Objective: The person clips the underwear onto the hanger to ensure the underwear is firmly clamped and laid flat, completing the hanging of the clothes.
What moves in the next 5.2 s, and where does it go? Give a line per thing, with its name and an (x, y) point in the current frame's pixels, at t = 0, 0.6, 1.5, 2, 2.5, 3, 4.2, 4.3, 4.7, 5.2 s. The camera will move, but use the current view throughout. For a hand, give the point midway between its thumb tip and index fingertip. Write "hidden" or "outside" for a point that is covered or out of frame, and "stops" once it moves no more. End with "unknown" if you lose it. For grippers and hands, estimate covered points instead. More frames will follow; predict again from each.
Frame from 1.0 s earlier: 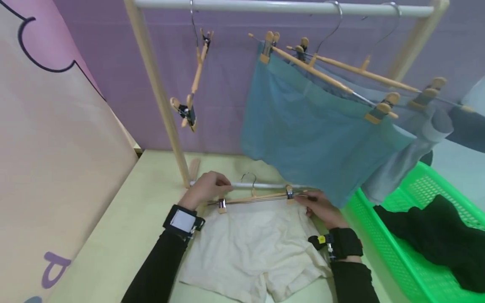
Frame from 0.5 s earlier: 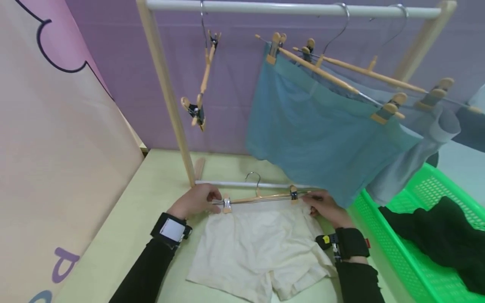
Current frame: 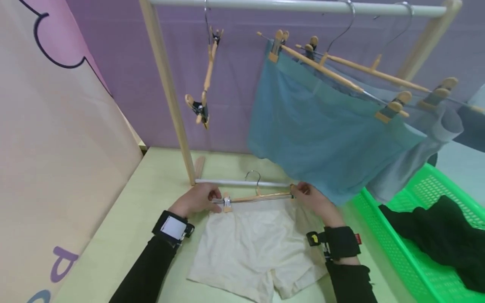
wooden clip hanger: (259, 198) (261, 195) (268, 197) (268, 196) (268, 194) (260, 192) (259, 197) stops
left hand: (223, 205) (222, 206) (222, 209) (224, 203) (225, 192) (225, 192) (227, 194) (226, 192) (217, 183) (196, 169)
right hand: (292, 193) (223, 193) (227, 194) (228, 179) (227, 178) (238, 175) (293, 199) (293, 203) (299, 201) (299, 201)

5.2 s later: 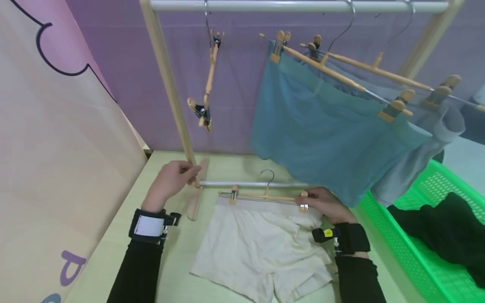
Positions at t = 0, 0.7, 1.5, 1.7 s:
wooden clip hanger: (267, 198) (266, 196) (261, 190) (260, 190)
left hand: (200, 172) (193, 159) stops
right hand: (305, 202) (301, 200) (293, 195) (293, 194)

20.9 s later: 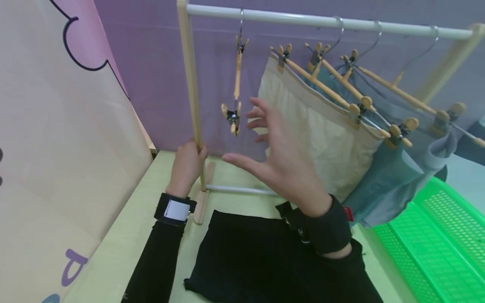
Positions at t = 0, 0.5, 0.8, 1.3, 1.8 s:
right hand: (240, 130) (225, 117) (222, 117) (222, 122) unknown

